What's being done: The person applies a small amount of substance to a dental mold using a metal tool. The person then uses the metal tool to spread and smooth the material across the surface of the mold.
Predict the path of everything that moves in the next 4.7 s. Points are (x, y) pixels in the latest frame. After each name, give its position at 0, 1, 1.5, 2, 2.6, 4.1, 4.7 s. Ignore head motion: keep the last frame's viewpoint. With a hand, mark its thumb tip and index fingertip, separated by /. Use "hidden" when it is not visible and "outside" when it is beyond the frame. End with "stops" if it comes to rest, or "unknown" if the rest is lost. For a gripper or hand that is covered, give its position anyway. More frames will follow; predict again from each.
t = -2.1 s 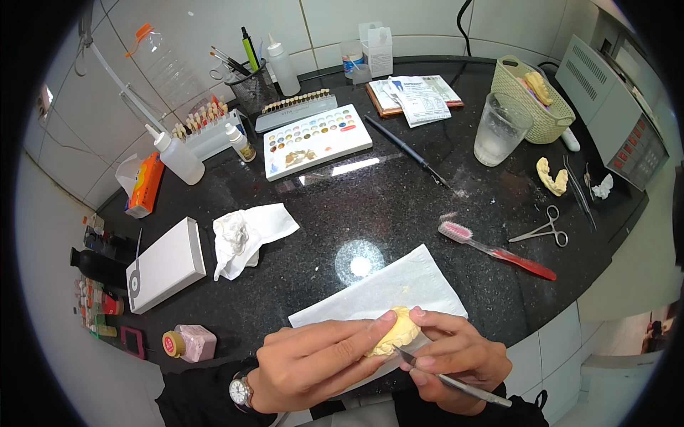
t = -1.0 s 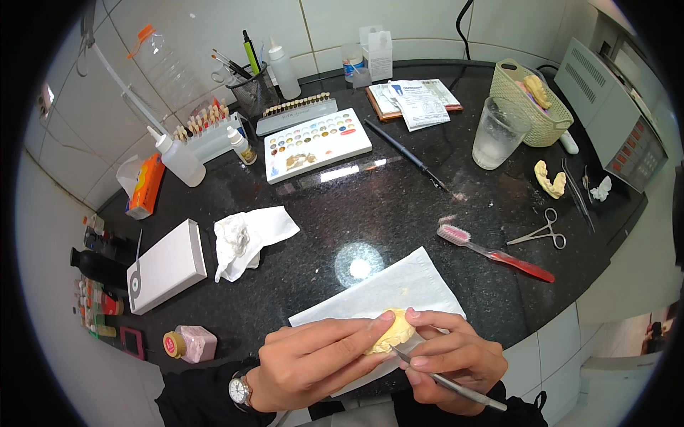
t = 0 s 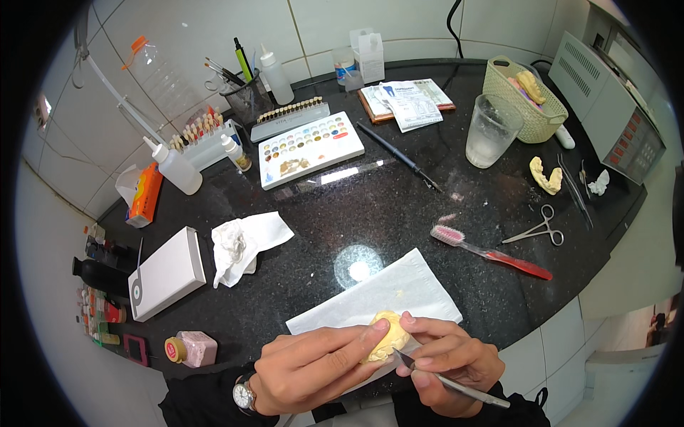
yellow dental mold: (389, 335) (387, 339) (388, 341) (386, 341) (387, 339) (394, 337) (394, 383)
metal scalpel: (450, 383) (447, 378) (450, 382) (448, 381) (445, 382) (445, 381) (465, 372)
left hand: (379, 363)/(384, 324) (375, 364)/(380, 323) (376, 365)/(383, 326) (377, 368)/(383, 328) (374, 364)/(385, 324) (385, 356)/(389, 320) (382, 396)/(391, 370)
right hand: (412, 373)/(425, 359) (407, 372)/(415, 357) (409, 374)/(422, 360) (406, 376)/(419, 361) (405, 375)/(417, 358) (422, 367)/(430, 356) (465, 372)/(465, 349)

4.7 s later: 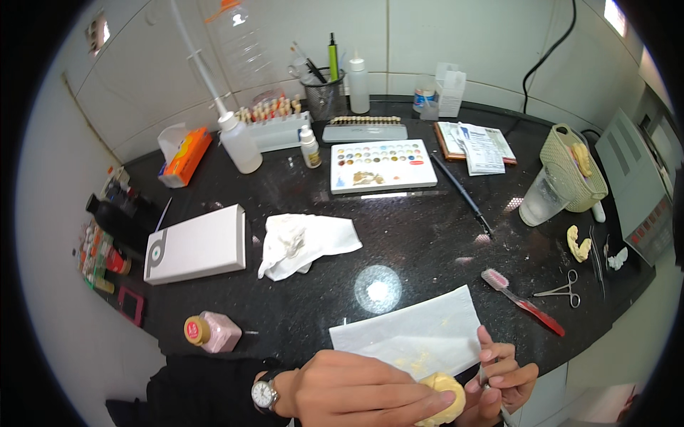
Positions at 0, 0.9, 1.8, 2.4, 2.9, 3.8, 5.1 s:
yellow dental mold: (442, 399) (424, 355) (437, 359) (439, 344) (439, 350) (451, 359) (406, 376)
metal scalpel: (493, 397) (475, 389) (484, 387) (485, 380) (486, 379) (493, 387) (483, 403)
left hand: (424, 411)/(448, 386) (413, 367)/(424, 337) (411, 367)/(426, 336) (417, 358)/(430, 329) (426, 376)/(446, 338) (434, 369)/(448, 345) (425, 351)/(429, 369)
right hand: (495, 397)/(495, 379) (428, 372)/(450, 345) (440, 371)/(462, 347) (448, 357)/(464, 332) (451, 352)/(463, 325) (451, 371)/(473, 334) (455, 392)/(469, 383)

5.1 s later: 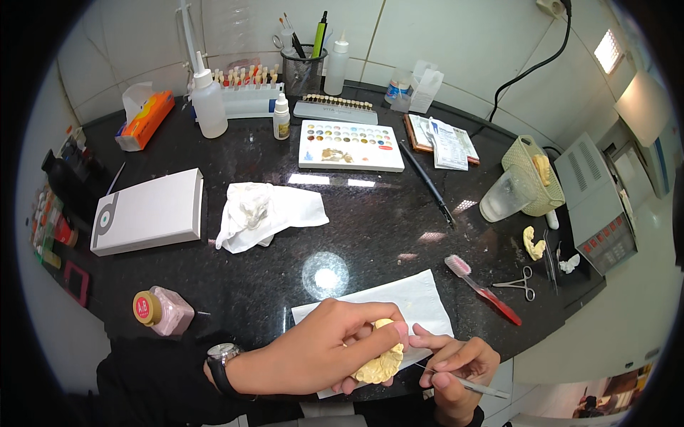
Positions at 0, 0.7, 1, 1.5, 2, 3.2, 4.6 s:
yellow dental mold: (382, 359) (377, 362) (377, 358) (379, 345) stops
metal scalpel: (463, 382) (453, 391) (447, 383) (451, 374) stops
left hand: (401, 331)/(403, 351) (401, 336)/(405, 337) (398, 337)/(404, 335) (396, 347)/(400, 339) (402, 347)/(404, 338) (401, 345)/(397, 336) (396, 345)/(390, 337)
right hand: (433, 372)/(444, 364) (431, 378)/(434, 373) (418, 379)/(420, 372) (418, 369)/(423, 364) (424, 365)/(428, 361) (407, 369)/(406, 366) (407, 363)/(416, 363)

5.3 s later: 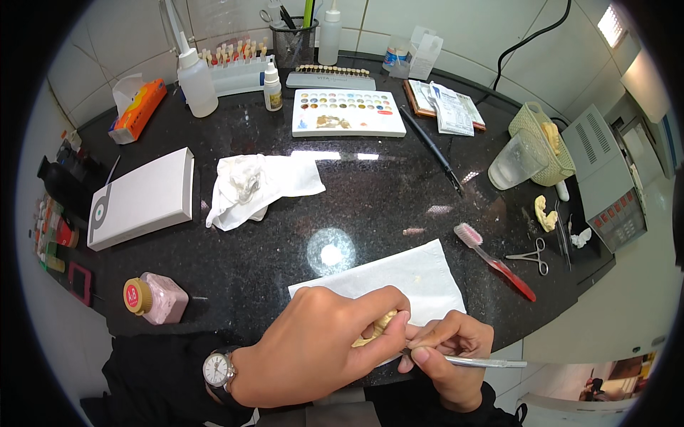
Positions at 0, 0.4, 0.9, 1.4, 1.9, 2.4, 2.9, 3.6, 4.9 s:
right hand: (413, 347)/(423, 347) (405, 353)/(414, 351) (407, 352)/(410, 351) (405, 355)/(406, 350) (401, 356)/(408, 350) (410, 354)/(407, 344) (398, 356)/(398, 348) (412, 350)/(419, 351) (401, 353)/(407, 352)

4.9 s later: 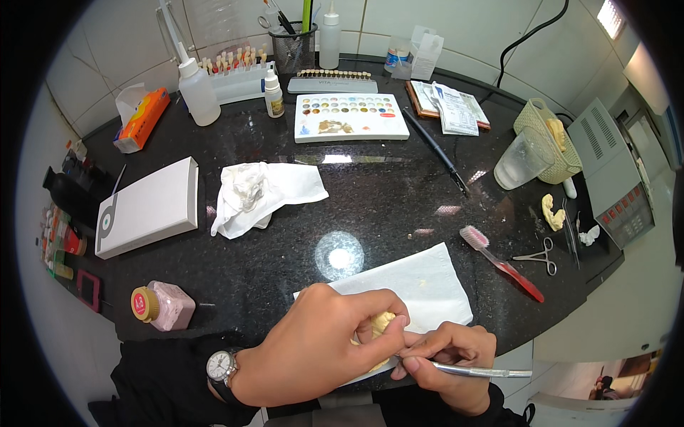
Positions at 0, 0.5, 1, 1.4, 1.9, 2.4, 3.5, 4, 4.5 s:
metal scalpel: (461, 370) (463, 364) (468, 365) (498, 354) (499, 336) (487, 357) (464, 367) (459, 364) (455, 360)
left hand: (402, 330)/(396, 322) (402, 326)/(394, 320) (408, 320)/(400, 315) (404, 312)/(399, 315) (402, 308)/(395, 305) (405, 308)/(401, 307) (400, 320)/(396, 310) (404, 311)/(401, 307) (396, 308)/(395, 305)
right hand: (408, 357)/(414, 357) (404, 353)/(409, 352) (425, 346)/(433, 335) (445, 345)/(460, 335) (499, 321)/(477, 313) (461, 350)/(464, 343) (414, 359)/(423, 360) (406, 349)/(415, 352) (402, 346)/(409, 349)

